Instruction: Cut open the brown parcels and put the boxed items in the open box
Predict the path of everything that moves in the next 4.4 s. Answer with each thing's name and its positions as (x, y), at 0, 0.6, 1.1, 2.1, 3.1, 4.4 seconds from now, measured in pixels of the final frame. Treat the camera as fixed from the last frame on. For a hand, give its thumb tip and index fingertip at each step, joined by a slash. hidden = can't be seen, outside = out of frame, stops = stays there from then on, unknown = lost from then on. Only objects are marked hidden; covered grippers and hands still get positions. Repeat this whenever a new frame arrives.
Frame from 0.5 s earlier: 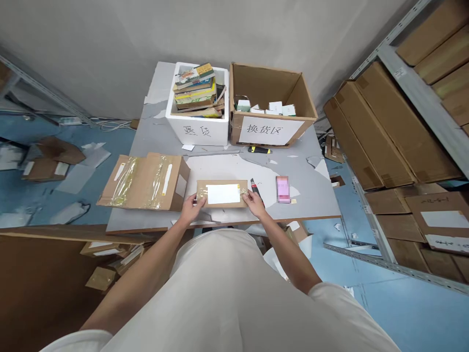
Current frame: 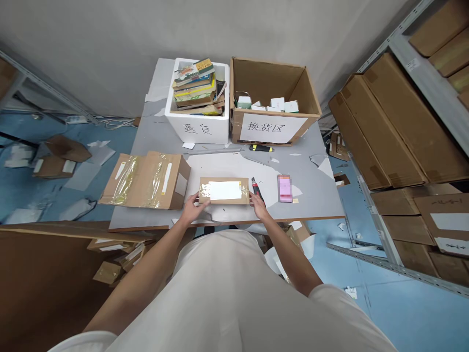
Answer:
red and black utility knife: (256, 190) (256, 190) (256, 190) (255, 192) (213, 182) (261, 189)
left hand: (209, 202)/(203, 193) (205, 200)/(203, 197) (200, 200)/(200, 196) (207, 194)/(200, 187) (215, 199)/(221, 192) (223, 200)/(221, 173)
right hand: (250, 198)/(247, 191) (245, 198)/(243, 191) (248, 196)/(245, 193) (252, 191)/(254, 187) (229, 186)/(214, 182) (264, 195)/(265, 186)

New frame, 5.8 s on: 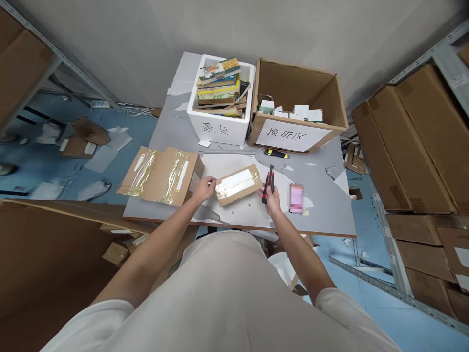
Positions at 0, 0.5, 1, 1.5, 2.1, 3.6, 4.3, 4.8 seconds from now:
red and black utility knife: (268, 184) (265, 171) (259, 212) (268, 179) (270, 200) (264, 208) (268, 194) (265, 192)
left hand: (216, 182)/(217, 182) (224, 202)/(221, 199) (239, 172)/(241, 165) (220, 192)/(210, 177) (234, 201)/(231, 173) (237, 202)/(231, 176) (224, 200)/(214, 184) (215, 191)/(217, 192)
right hand: (267, 185)/(267, 185) (263, 176)/(265, 174) (258, 214)/(258, 213) (266, 182)/(265, 179) (271, 205)/(274, 194) (270, 220)/(269, 206) (268, 197)/(266, 195) (265, 194)/(264, 193)

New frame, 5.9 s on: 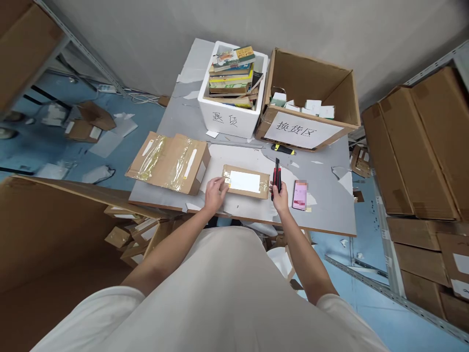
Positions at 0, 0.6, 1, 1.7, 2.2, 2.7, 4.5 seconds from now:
red and black utility knife: (276, 178) (237, 178) (243, 180) (283, 193) (298, 200) (284, 204) (277, 181)
left hand: (228, 188)/(227, 181) (229, 192)/(236, 189) (229, 192)/(235, 189) (232, 192)/(238, 190) (234, 194)/(238, 191) (241, 198)/(244, 169) (224, 171)/(225, 172)
right hand: (273, 185)/(273, 181) (244, 185)/(235, 176) (256, 185)/(242, 177) (297, 199)/(280, 190) (302, 209)/(300, 196) (286, 210)/(287, 199) (276, 180)/(275, 182)

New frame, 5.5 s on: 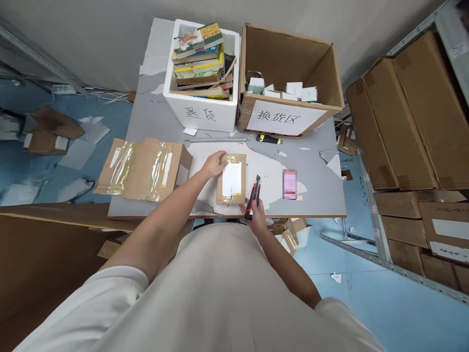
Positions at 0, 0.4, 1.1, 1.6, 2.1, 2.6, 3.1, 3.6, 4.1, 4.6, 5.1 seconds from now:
red and black utility knife: (254, 197) (257, 167) (260, 189) (262, 201) (270, 188) (252, 200) stops
left hand: (227, 162)/(227, 153) (210, 190)/(198, 181) (226, 196)/(219, 168) (226, 195)/(219, 167) (226, 194)/(219, 168) (227, 204)/(225, 187) (226, 208)/(225, 188) (225, 209)/(224, 188) (213, 199)/(214, 177) (202, 194)/(207, 169) (200, 188)/(206, 173)
right hand: (254, 199)/(254, 198) (260, 171)/(259, 168) (262, 195)/(264, 182) (267, 207)/(265, 194) (272, 194)/(275, 185) (258, 181)/(265, 170) (227, 181)/(226, 164) (229, 175)/(224, 169) (242, 165)/(236, 163) (236, 190)/(232, 185) (241, 201)/(231, 199)

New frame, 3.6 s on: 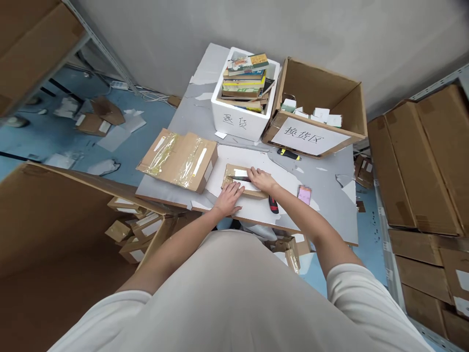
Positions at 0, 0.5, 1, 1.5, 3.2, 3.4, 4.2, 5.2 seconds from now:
green and white product box: hidden (249, 178) (249, 178) (249, 178) hidden (245, 177) (246, 175) (245, 166)
left hand: (241, 207)/(245, 188) (234, 195)/(239, 176) (224, 189)/(233, 168) (225, 183)/(231, 171) unknown
right hand: (252, 176)/(247, 171) (265, 170)/(259, 167) (256, 192)/(252, 187) (259, 203)/(249, 199) unknown

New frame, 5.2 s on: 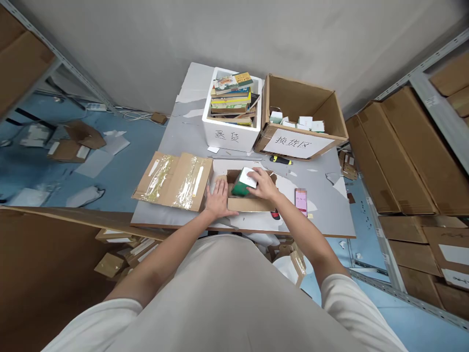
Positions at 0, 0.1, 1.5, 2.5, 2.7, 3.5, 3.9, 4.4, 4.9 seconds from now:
small brown cardboard parcel: (249, 192) (249, 190) (250, 164) stops
green and white product box: (245, 182) (248, 178) (245, 205) (245, 204) (246, 205) (247, 210) (248, 212) (239, 199) (239, 198)
pink bottle: hidden hidden hidden (246, 199) (247, 201) hidden hidden (250, 197) (267, 186)
right hand: (249, 188)/(246, 176) (253, 184)/(252, 171) (247, 210)/(243, 195) (254, 194)/(251, 190) (253, 192)/(250, 191) (247, 209)/(241, 210) (248, 211)/(241, 211) (261, 203)/(246, 188) (291, 202)/(294, 182)

